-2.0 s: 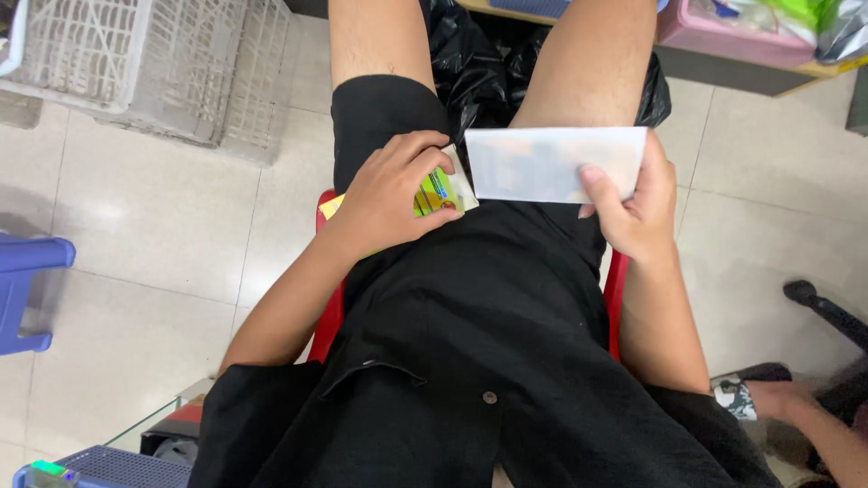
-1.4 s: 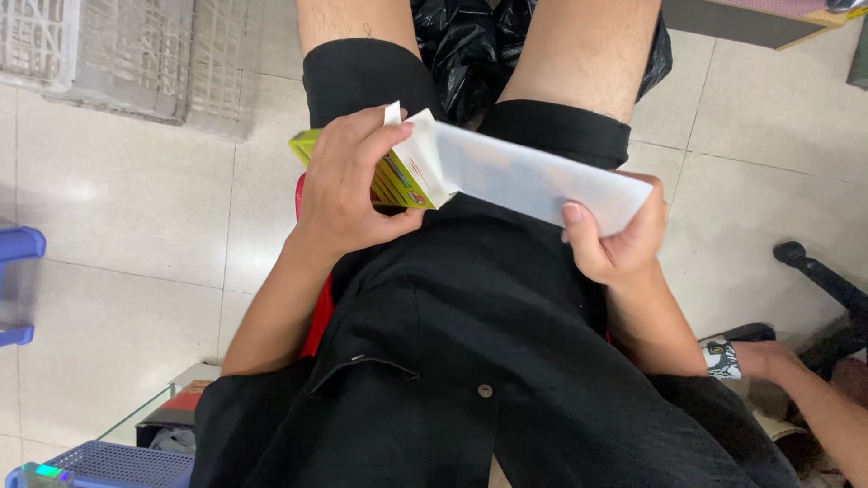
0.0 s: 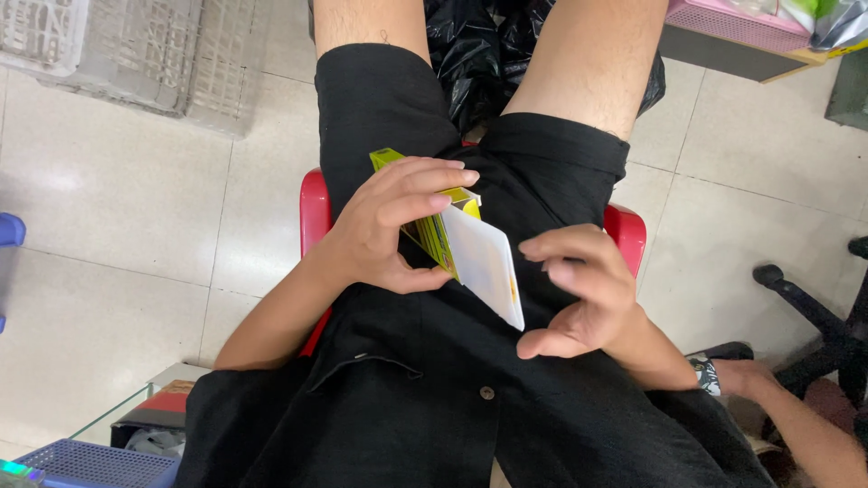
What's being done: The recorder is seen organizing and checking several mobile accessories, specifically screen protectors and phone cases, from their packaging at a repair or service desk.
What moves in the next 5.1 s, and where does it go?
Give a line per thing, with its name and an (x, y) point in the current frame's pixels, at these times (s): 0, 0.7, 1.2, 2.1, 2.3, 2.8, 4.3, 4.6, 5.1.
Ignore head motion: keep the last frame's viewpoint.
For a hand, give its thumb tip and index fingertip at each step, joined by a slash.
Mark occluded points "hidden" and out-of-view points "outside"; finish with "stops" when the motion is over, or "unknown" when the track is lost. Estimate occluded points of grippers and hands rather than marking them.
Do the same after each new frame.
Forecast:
white screen protector sleeve: (477, 260) (463, 212) hidden hidden hidden hidden hidden hidden hidden
yellow screen protector box: (423, 217) (437, 212) (441, 209) (447, 221) (447, 225) (438, 218) (498, 12) outside outside
left hand: (459, 262)/(448, 201) (470, 256)/(469, 174) (477, 248)/(475, 162) (478, 260)/(474, 188) (476, 261)/(475, 195) (478, 260)/(475, 204) (482, 85)/outside (507, 1)/outside outside
right hand: (520, 357)/(543, 259) (454, 294)/(459, 239) (476, 263)/(481, 209) (493, 260)/(496, 219) (487, 264)/(504, 212) (488, 251)/(480, 208) (495, 117)/(488, 95) (526, 54)/(534, 28) outside

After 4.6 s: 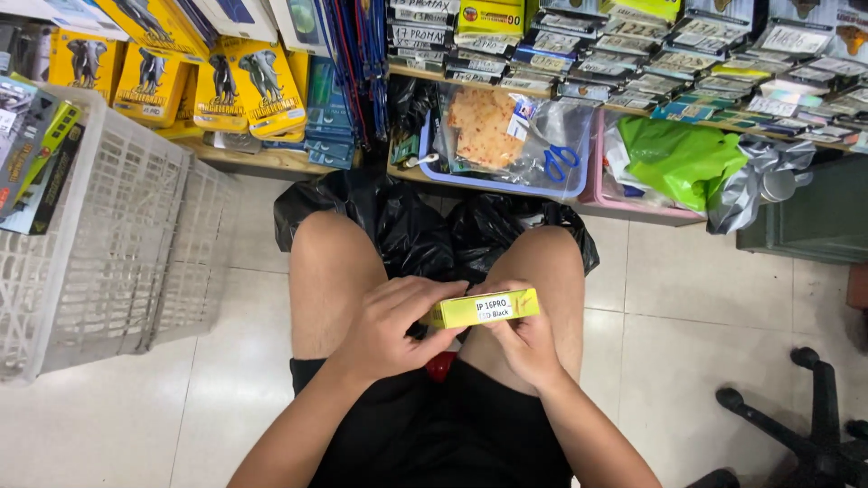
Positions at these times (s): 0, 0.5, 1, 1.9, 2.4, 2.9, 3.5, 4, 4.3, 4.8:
yellow screen protector box: (480, 308) (495, 150) (484, 36) outside stops
gray tempered glass box: (16, 136) (16, 136) (16, 136) (16, 136) (16, 136) hidden hidden (25, 136) (8, 150) outside
left hand: (460, 334)/(457, 283) (474, 201)/(502, 180) (443, 197)/(432, 143) (453, 197)/(449, 163) (448, 191)/(444, 160) (458, 183)/(453, 155) (193, 171)/(170, 143) (41, 140)/outside (33, 157)/outside (21, 213)/outside
right hand: (483, 319)/(487, 288) (541, 205)/(535, 170) (490, 106)/(528, 73) (516, 76)/(496, 78) (466, 82)/(482, 35) (386, 318)/(369, 271) (300, 359)/(281, 342) (270, 354)/(255, 357) (250, 307)/(237, 306) (245, 315)/(237, 293)

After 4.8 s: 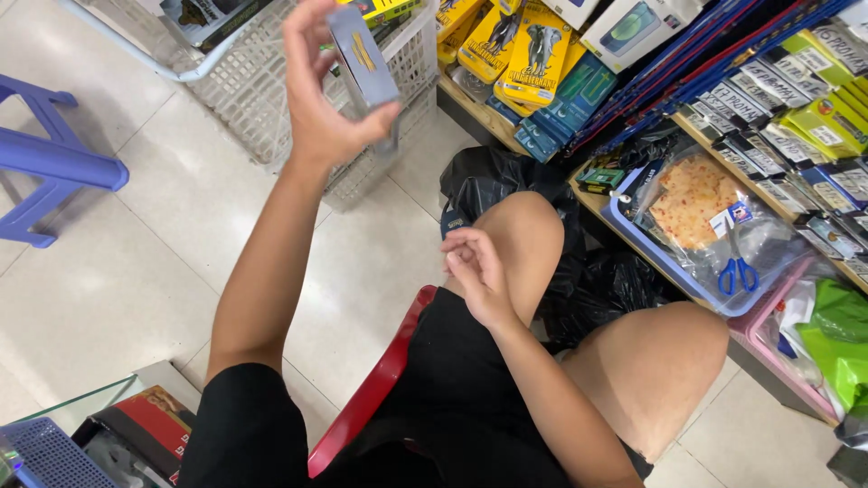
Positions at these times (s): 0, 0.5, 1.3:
gray tempered glass box: (364, 68) (488, 437) (526, 484)
left hand: (393, 99)/(326, 17) (454, 449)/(522, 319) (499, 472)/(590, 471)
right hand: (451, 257)/(451, 236) (506, 403)/(489, 363) (568, 447)/(577, 407)

